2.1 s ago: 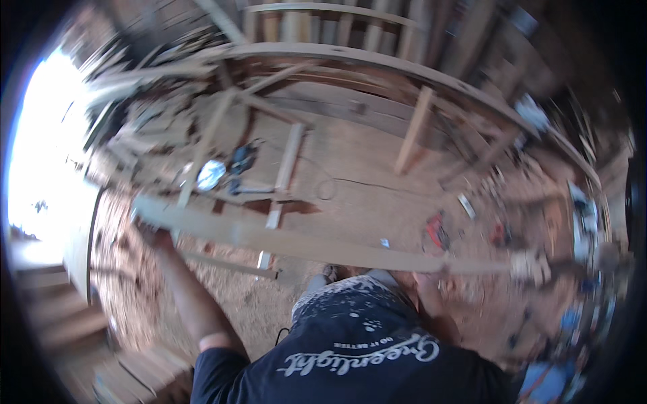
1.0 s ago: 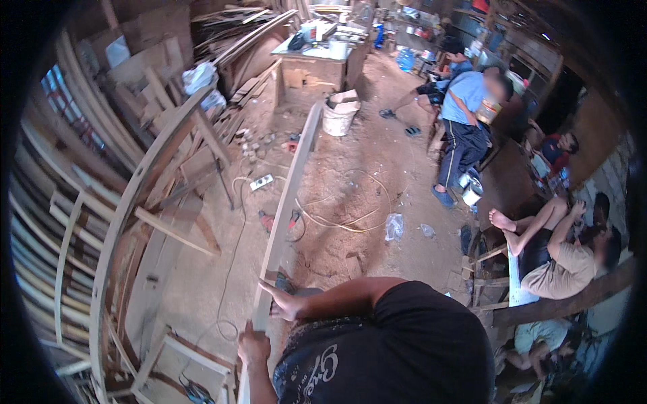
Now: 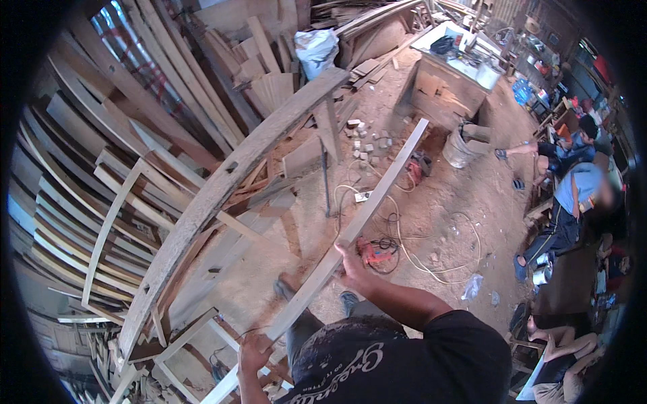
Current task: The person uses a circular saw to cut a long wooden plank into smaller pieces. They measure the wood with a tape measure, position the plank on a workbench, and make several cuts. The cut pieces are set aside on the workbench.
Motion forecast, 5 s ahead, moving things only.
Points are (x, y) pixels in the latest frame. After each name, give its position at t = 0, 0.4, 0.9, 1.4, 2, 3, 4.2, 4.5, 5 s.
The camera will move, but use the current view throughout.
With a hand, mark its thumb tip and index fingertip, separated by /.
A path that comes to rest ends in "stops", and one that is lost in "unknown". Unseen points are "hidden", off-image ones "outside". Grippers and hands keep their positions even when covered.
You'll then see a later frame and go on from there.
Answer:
long pale wooden plank: (318, 278) (241, 228) (216, 189) (197, 185) (156, 263) stops
left hand: (272, 350)/(261, 338) (215, 295)/(203, 282) (188, 267)/(182, 249) (187, 250)/(178, 237) (195, 245)/(179, 232) (269, 300)/(270, 300) (264, 305)/(266, 311) (259, 298)/(260, 304) (265, 304)/(265, 309)
right hand: (335, 244)/(332, 249) (273, 191)/(277, 197) (251, 161)/(255, 181) (245, 156)/(253, 173) (288, 244)/(292, 240) (305, 233)/(298, 234) (290, 231)/(282, 237) (298, 215)/(294, 221) (287, 219)/(284, 225)

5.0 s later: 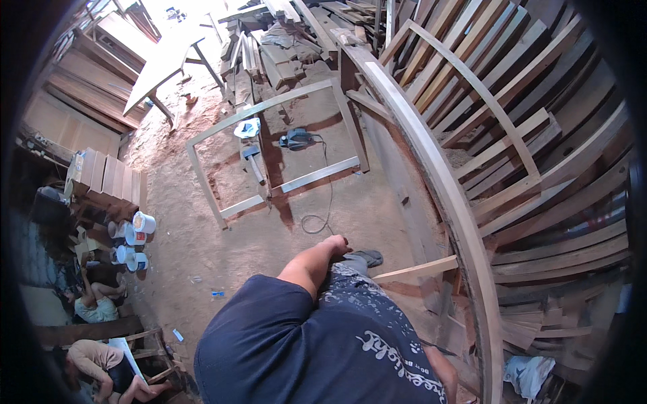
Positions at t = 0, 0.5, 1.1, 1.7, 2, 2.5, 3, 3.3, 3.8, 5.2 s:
long pale wooden plank: (445, 180) (445, 180) (445, 180) (445, 180) (445, 180) (445, 180) (464, 268) (456, 260) (449, 253) (451, 264)
short yellowish wooden board: (414, 270) (414, 270) (414, 270) (414, 270) (414, 270) (414, 270) (414, 270) (401, 278) (400, 306) outside
left hand: (355, 254)/(351, 246) (345, 252)/(342, 245) (357, 241)/(353, 241) (368, 241)/(365, 240) (372, 241)/(370, 239) (454, 269)/(453, 266) (461, 264)/(477, 248) (462, 263)/(477, 248) (461, 262)/(477, 248) (441, 373)/(454, 361)
right hand: (411, 364)/(409, 353) (409, 358)/(408, 345) (380, 385)/(383, 381) (369, 377)/(372, 374) (371, 371)/(373, 372) (407, 334)/(405, 332) (430, 263)/(437, 276) (439, 261)/(440, 269) (413, 312)/(414, 320) outside

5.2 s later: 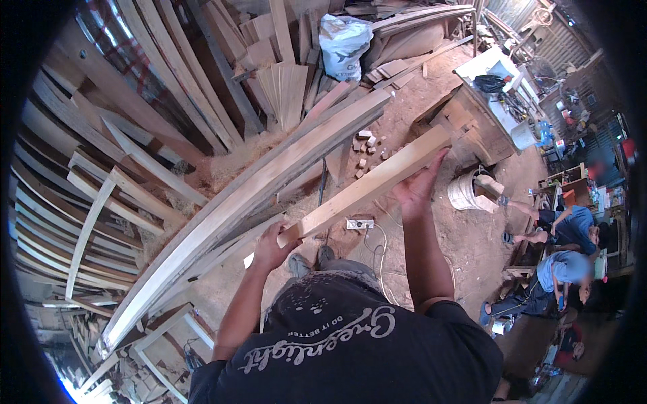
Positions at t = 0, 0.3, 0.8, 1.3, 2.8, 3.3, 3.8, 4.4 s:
long pale wooden plank: (224, 214) (224, 214) (224, 214) (224, 214) (213, 244) (213, 243) (214, 238) (215, 235)
short yellowish wooden board: (359, 192) (356, 189) (367, 177) (398, 170) (406, 141) (391, 137) (387, 143) (379, 150)
left hand: (303, 243)/(288, 226) (297, 242)/(291, 237) (320, 224)/(311, 228) (349, 172)/(331, 155) (261, 206)/(236, 196) stops
right hand: (449, 153)/(417, 140) (437, 148)/(406, 136) (392, 166)/(363, 160) (421, 150)/(401, 147) (399, 142)/(392, 138) (378, 149)/(375, 142) (372, 159)/(372, 149) (364, 169)/(365, 161)

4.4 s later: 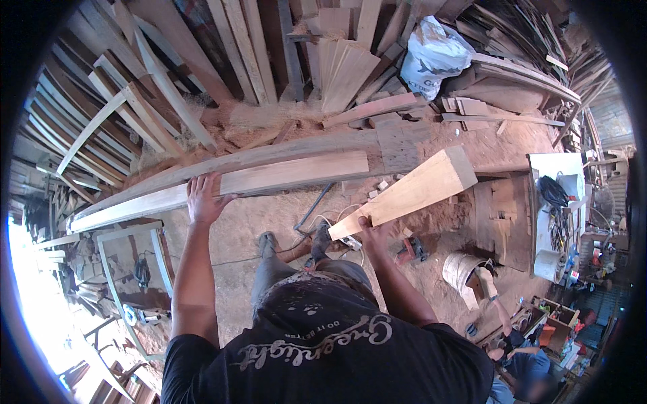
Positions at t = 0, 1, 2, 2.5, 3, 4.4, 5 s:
long pale wooden plank: (192, 192) (197, 191) (182, 167) stops
short yellowish wooden board: (392, 202) (292, 214) (250, 214) (224, 206) (228, 213) stops
left hand: (235, 196)/(216, 173) (233, 194)/(214, 173) (182, 281)/(184, 282) (198, 303)/(197, 303) (219, 289)/(220, 284) (201, 263)/(195, 276) (200, 267)/(197, 272)
right hand: (359, 217)/(369, 206) (272, 228)/(277, 219) (242, 218)/(253, 213) (214, 210)/(228, 205) (291, 285)/(299, 288) (297, 309)/(296, 312) (278, 305)/(282, 305)

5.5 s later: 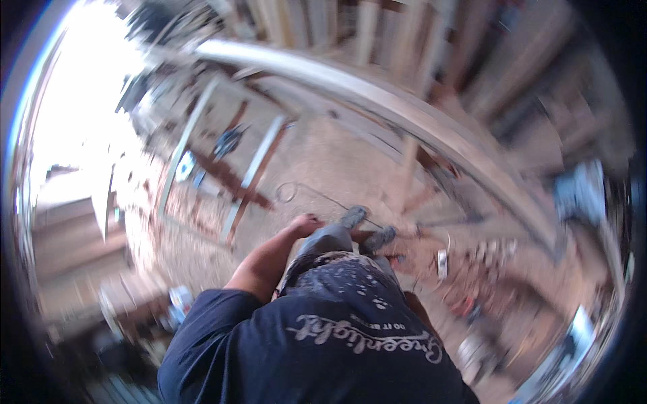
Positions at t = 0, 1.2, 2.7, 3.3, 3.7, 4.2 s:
metal try square with black handle: hidden hidden (415, 129) (413, 127) (443, 105) (465, 112)
dark marking pen: hidden hidden (398, 134) (431, 122) (458, 114) hidden
left hand: (325, 228)/(320, 224) (336, 203)/(329, 204) (336, 97)/(339, 93) (342, 96)/(342, 89) (352, 109)/(348, 86) (400, 90)/(396, 60)
right hand: (397, 297)/(396, 296) (412, 168)/(413, 164) (405, 130)/(407, 135) (407, 128)/(413, 128) (472, 99)/(466, 102) (502, 112)/(487, 107)

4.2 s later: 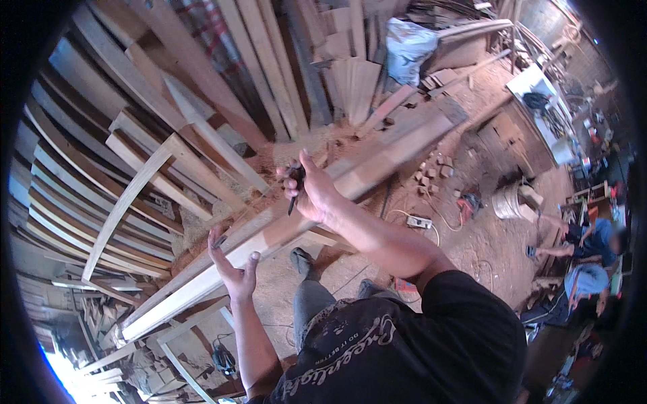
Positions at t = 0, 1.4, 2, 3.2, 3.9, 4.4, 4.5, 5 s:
metal try square with black handle: (295, 192) (366, 274) (335, 300) (386, 290) (396, 238) (410, 201) (426, 195) (432, 182)
dark marking pen: hidden hidden (375, 282) (423, 287) (474, 303) (514, 249) (521, 234) (542, 199)
left hand: (252, 253)/(220, 235) (347, 279)/(345, 281) (325, 312)/(331, 310) (351, 281)/(354, 289) (376, 232)/(376, 245) (419, 226)/(404, 229) (448, 215)/(435, 217) (465, 190)/(452, 192)
right hand: (310, 149)/(299, 164) (398, 285)/(404, 279) (361, 294)/(368, 280) (410, 308)/(418, 300) (479, 291)/(474, 292) (513, 238)/(508, 243) (521, 225)/(517, 230) (541, 189)/(536, 193)

